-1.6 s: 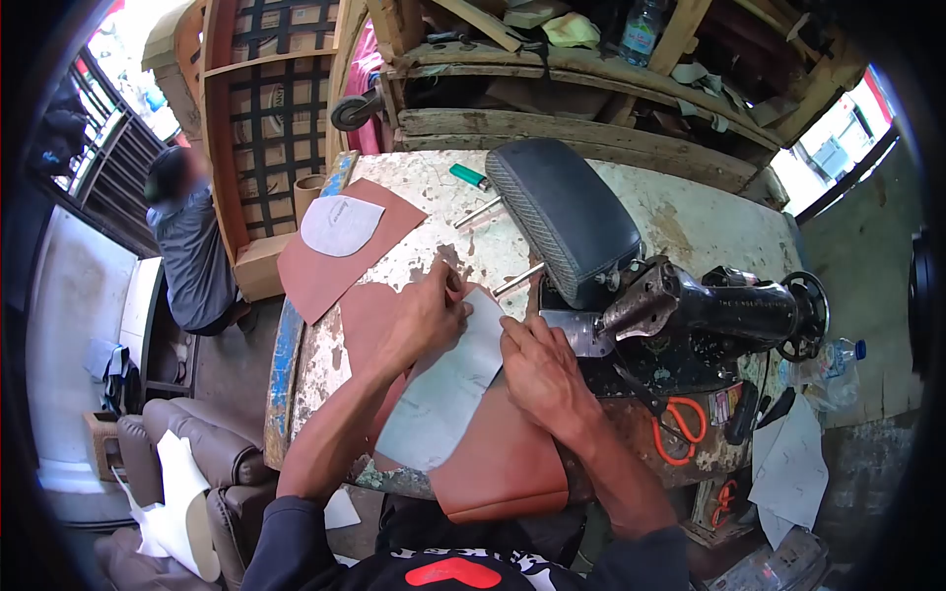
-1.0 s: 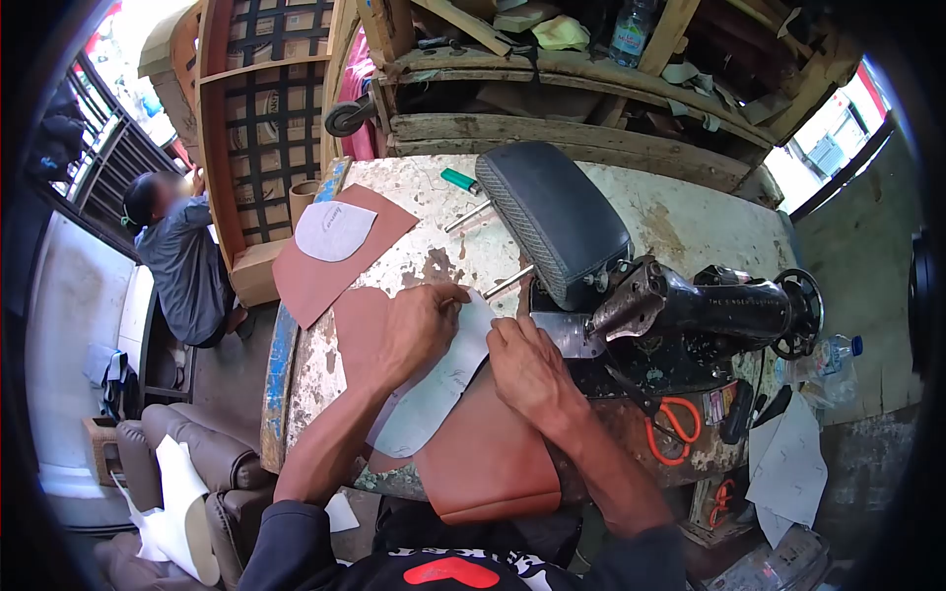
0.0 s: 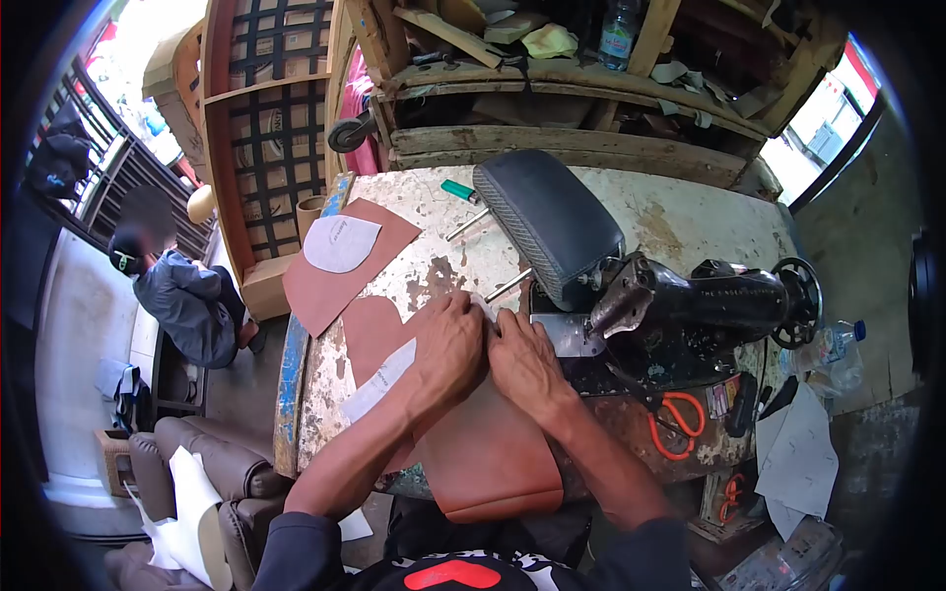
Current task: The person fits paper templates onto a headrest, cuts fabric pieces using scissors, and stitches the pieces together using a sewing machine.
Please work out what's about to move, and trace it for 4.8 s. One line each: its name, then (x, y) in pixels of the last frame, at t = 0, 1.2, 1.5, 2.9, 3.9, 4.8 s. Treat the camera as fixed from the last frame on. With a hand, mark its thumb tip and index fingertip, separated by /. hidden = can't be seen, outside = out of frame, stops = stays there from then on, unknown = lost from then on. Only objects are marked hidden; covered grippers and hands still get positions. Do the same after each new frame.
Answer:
black car headrest: (550, 226) (560, 179) (563, 186) (573, 179) stops
large brown leather panel: (482, 431) (488, 447) (503, 446) (515, 443) (511, 434) (512, 434)
long white-backed fabric piece: (406, 366) (448, 407) (474, 401) (498, 356) stops
left hand: (475, 333)/(474, 318) (518, 421)/(532, 379) (543, 414)/(565, 378) (559, 371)/(586, 343) (558, 370)/(588, 345) (559, 371)/(589, 353)
right hand: (499, 351)/(493, 334) (592, 216)/(543, 166) (578, 194)/(553, 157) (603, 362)/(607, 353) (628, 265)/(598, 250) (623, 267)/(603, 254)

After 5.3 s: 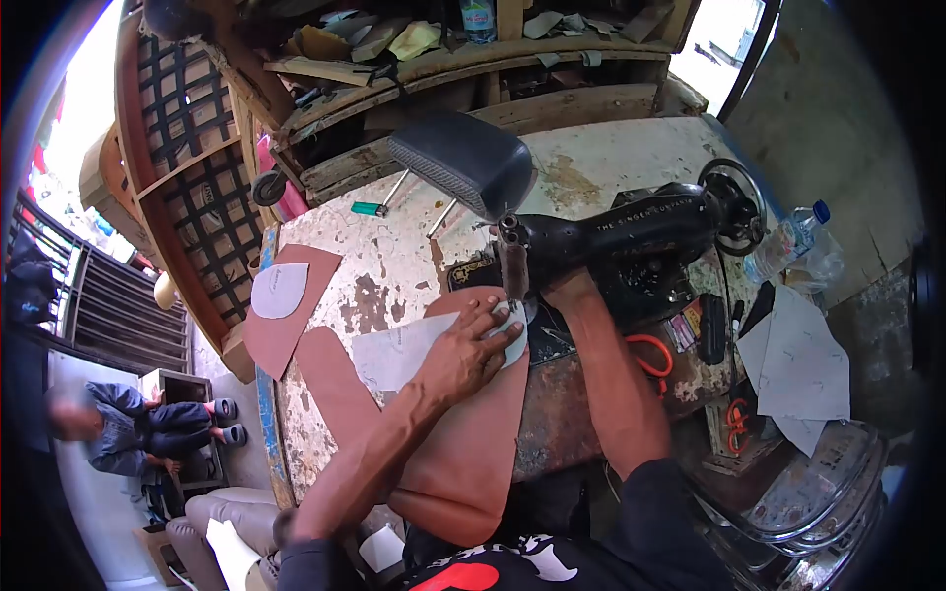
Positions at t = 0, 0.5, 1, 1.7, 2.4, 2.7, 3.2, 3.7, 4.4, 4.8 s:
long white-backed fabric piece: (429, 347) (427, 351) (426, 348) (423, 340) (431, 330) (431, 328) (442, 321) (445, 327) (458, 335) (463, 340)
left hand: (495, 350)/(519, 325) (496, 355)/(519, 331) (493, 349)/(521, 324) (496, 345)/(515, 327) (491, 358)/(505, 329) (486, 343)/(501, 323) (497, 343)/(514, 328) (503, 346)/(516, 325) (511, 345)/(513, 332) (516, 355)/(515, 342)
right hand: (543, 229)/(513, 223) (541, 233)/(521, 225) (537, 235)/(522, 221) (540, 232)/(521, 227) (509, 406)/(511, 390) (489, 436)/(488, 412) (491, 436)/(488, 412) (488, 434)/(487, 409) (485, 428)/(486, 404) (490, 426)/(486, 399)

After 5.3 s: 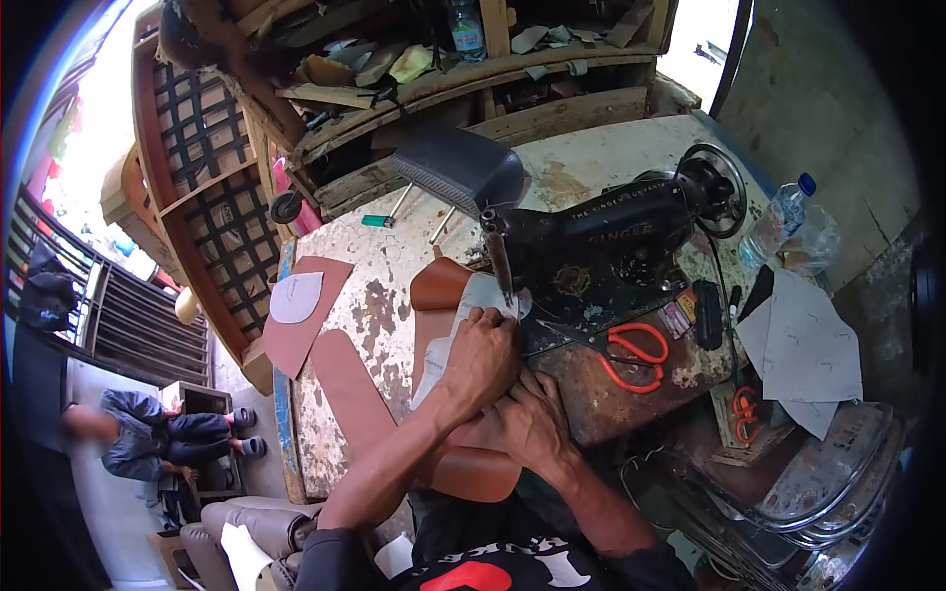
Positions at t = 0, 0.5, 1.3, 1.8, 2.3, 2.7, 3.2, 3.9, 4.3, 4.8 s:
large brown leather panel: (458, 384) (450, 377) (445, 367) (447, 361) (446, 358) (444, 356) (442, 351) (443, 340) (443, 337) (439, 332)
long white-backed fabric piece: (466, 328) (477, 329) (478, 318) (487, 330) (488, 326) (488, 324) (483, 313) (487, 306) (486, 305) (480, 295)
left hand: (508, 344)/(508, 337) (516, 361)/(511, 346) (509, 347)/(512, 332) (515, 375)/(514, 363) (515, 381)/(515, 365) (517, 383)/(514, 365) (515, 361)/(515, 345) (510, 362)/(518, 350) (513, 374)/(520, 357) (514, 358)/(514, 346)
right hand: (489, 410)/(488, 389) (484, 437)/(481, 414) (498, 415)/(491, 401) (500, 431)/(500, 396) (496, 425)/(495, 387) (495, 425)/(495, 381) (497, 403)/(497, 364) (488, 420)/(497, 393) (489, 426)/(500, 389) (487, 421)/(497, 381)

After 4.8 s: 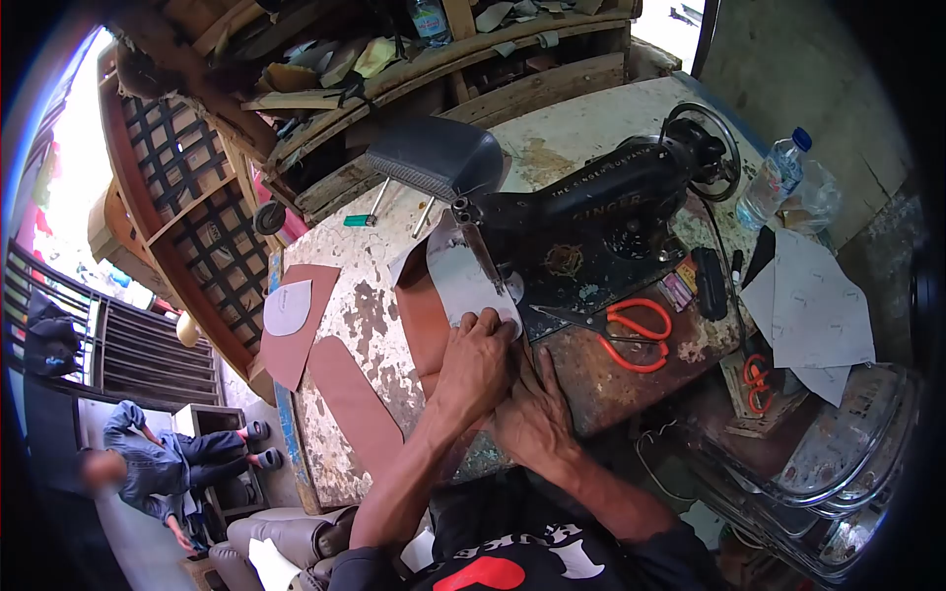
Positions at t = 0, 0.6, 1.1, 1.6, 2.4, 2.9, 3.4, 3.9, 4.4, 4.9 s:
large brown leather panel: (430, 329) (426, 314) (427, 312) (427, 310) (429, 306) (450, 310) (429, 298) (422, 297) (418, 291) (412, 286)
long white-backed fabric piece: (467, 287) (460, 273) (460, 273) (460, 272) (456, 267) (457, 268) (458, 267) (451, 261) stops
left hand: (510, 349)/(509, 336) (501, 336)/(506, 312) (507, 336)/(513, 317) (499, 339)/(510, 321) (501, 325)/(511, 300) (472, 320)/(486, 292) (485, 341)/(502, 311) (490, 337)/(503, 304) (490, 329)/(501, 299) (490, 332)/(499, 309)
right hand: (489, 415)/(496, 373) (479, 406)/(487, 364) (475, 413)/(480, 368) (471, 412)/(481, 364) (467, 400)/(471, 348) (462, 402)/(477, 355) (461, 401)/(477, 358) (464, 400)/(469, 348) (460, 391)/(473, 340) (456, 392)/(473, 351)

